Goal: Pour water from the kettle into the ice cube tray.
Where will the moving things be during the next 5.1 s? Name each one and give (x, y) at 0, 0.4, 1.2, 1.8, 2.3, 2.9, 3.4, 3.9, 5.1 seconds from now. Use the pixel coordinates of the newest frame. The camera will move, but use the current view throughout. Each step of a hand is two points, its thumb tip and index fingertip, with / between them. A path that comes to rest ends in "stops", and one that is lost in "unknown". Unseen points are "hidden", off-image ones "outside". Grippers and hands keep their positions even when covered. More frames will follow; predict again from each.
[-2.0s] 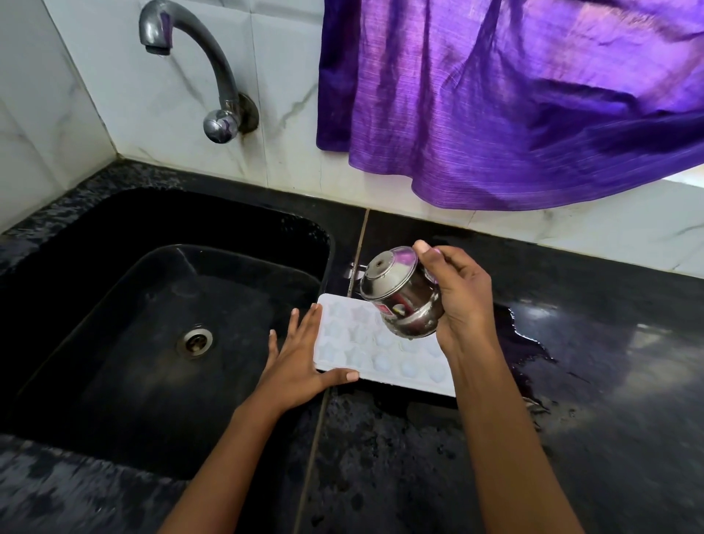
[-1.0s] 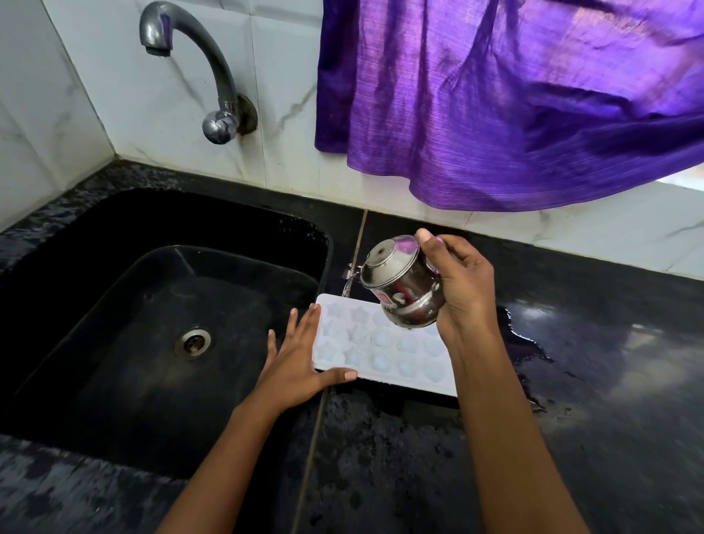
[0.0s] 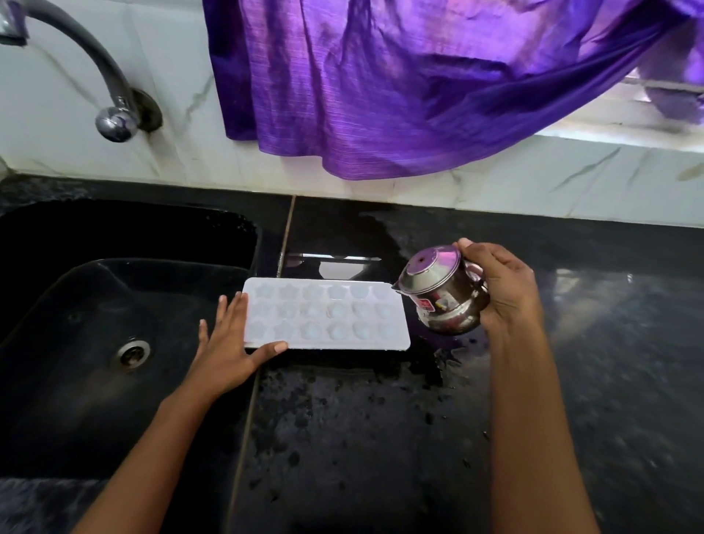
small steel kettle: (441, 290) (450, 295) (454, 286) (447, 287) (430, 288) (423, 284) (425, 283) (421, 284) (392, 278)
right hand: (455, 241)/(467, 247) (460, 247)/(472, 252) (468, 233)/(477, 240) (465, 238)/(475, 244) (441, 239)/(450, 244) (430, 237)/(441, 240) (433, 232)/(444, 238) (435, 238)/(446, 242) (397, 228)/(409, 232)

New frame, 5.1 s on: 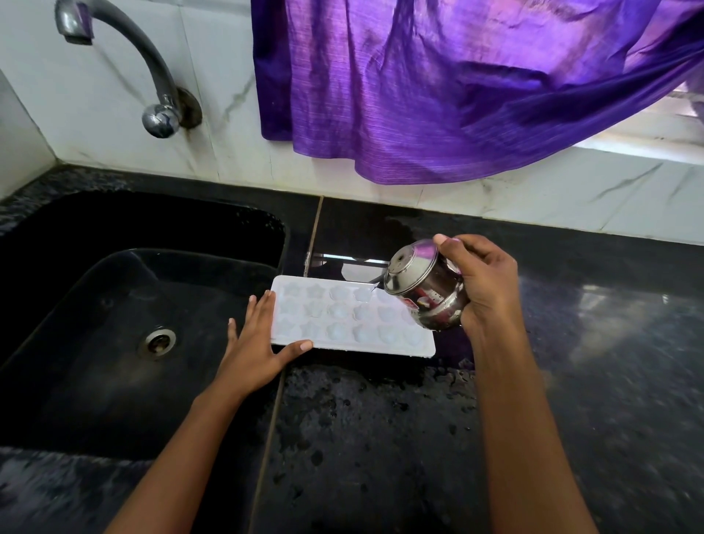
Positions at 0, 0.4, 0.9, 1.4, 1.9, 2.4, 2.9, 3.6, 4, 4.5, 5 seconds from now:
small steel kettle: (426, 284) (427, 283) (423, 286) (399, 288) (395, 281) (397, 277) (398, 284) (368, 283) (362, 279) (361, 273) (359, 282)
right hand: (434, 235)/(446, 239) (433, 236)/(446, 241) (438, 239)/(447, 245) (406, 243)/(416, 246) (398, 237)/(411, 240) (400, 231)/(413, 235) (406, 239)/(415, 241) (372, 239)/(380, 243) (363, 234)/(374, 238) (364, 228)/(373, 230) (365, 238)/(374, 240)

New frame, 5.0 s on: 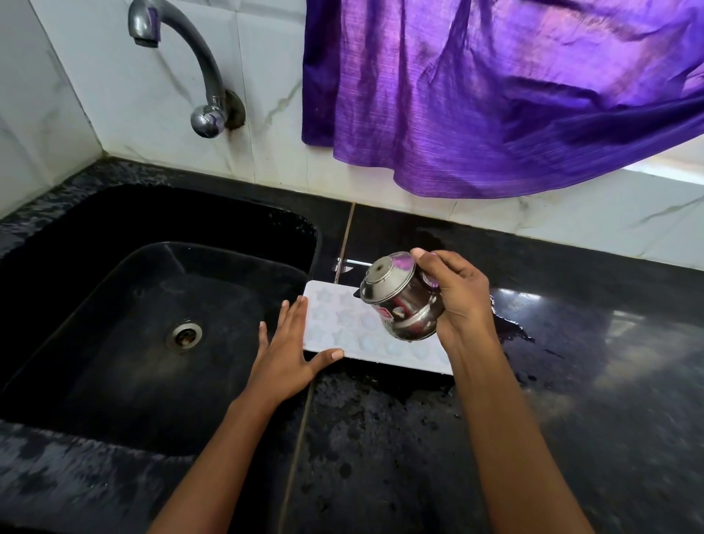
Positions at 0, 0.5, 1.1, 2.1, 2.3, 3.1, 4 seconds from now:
small steel kettle: (400, 296) (378, 294) (373, 283) (415, 287) (469, 303) (525, 341) (533, 337)
right hand: (409, 252)/(419, 255) (383, 252)/(393, 257) (372, 238)/(383, 244) (431, 242)/(437, 242) (484, 254)/(497, 257) (531, 293)/(548, 297) (539, 288)/(558, 291)

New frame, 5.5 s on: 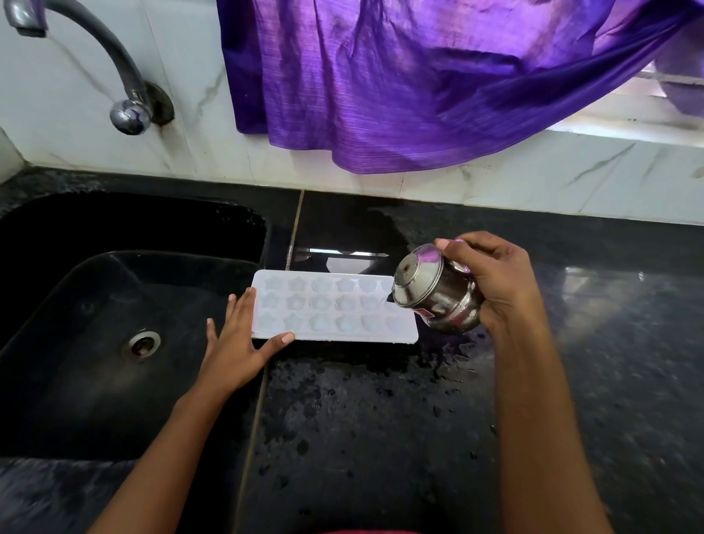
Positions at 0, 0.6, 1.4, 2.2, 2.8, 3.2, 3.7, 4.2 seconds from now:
small steel kettle: (437, 288) (441, 286) (424, 287) (404, 282) (405, 273) (405, 281) (393, 281) (371, 281)
right hand: (435, 243)/(452, 242) (439, 238)/(455, 239) (429, 242)/(442, 243) (399, 237)/(414, 240) (401, 227)/(418, 228) (400, 234)/(415, 235) (392, 236)/(407, 237) (364, 236)/(374, 236)

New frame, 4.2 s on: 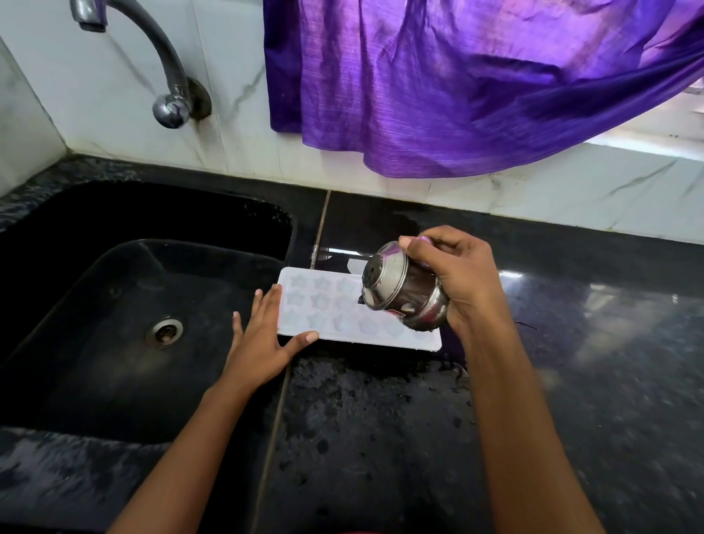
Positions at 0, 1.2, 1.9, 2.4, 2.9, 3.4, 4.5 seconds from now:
small steel kettle: (404, 286) (403, 280) (377, 284) (369, 276) (368, 269) (368, 279) (331, 274)
right hand: (398, 241)/(409, 242) (396, 234)/(408, 237) (371, 240)/(382, 243) (357, 234)/(368, 238) (358, 226)/(366, 228) (368, 233)/(380, 236) (313, 233)/(320, 236)

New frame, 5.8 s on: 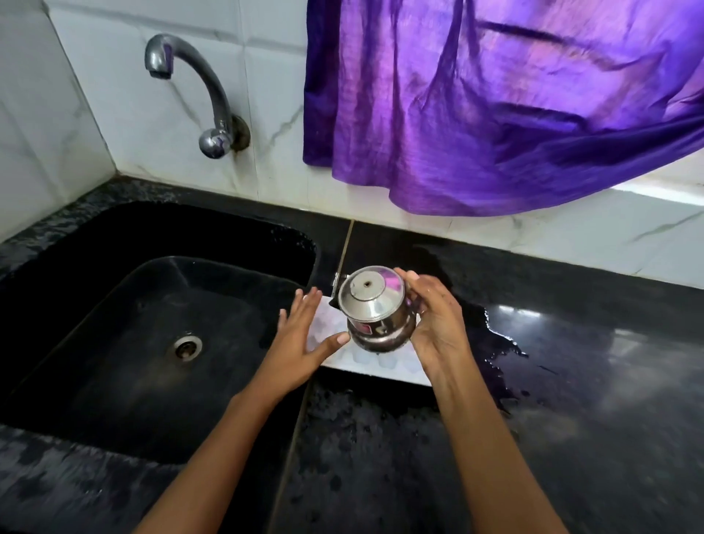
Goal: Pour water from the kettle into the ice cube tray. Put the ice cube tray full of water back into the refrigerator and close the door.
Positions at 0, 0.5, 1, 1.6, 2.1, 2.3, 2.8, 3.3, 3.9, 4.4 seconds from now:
small steel kettle: (376, 308) (397, 273) (390, 258) (387, 259) stops
white ice cube tray: (377, 344) (377, 344) (377, 344) (377, 344) (377, 344) (377, 344) (372, 339) (356, 346) (238, 415) outside
left hand: (352, 334)/(322, 286) (383, 277)/(383, 250) (378, 261)/(376, 240) (374, 263)/(373, 241) (366, 287)/(335, 251) (353, 332)/(310, 275) (343, 375)/(307, 297) (324, 397)/(277, 311) outside/(82, 426) outside
right hand: (403, 277)/(410, 281) (434, 251)/(430, 253) (419, 247)/(413, 248) (413, 251)/(410, 251) (429, 292)/(441, 278) (407, 354)/(448, 314) (400, 384)/(443, 324) (390, 394)/(431, 319) (294, 480)/(324, 344) outside/(122, 504)

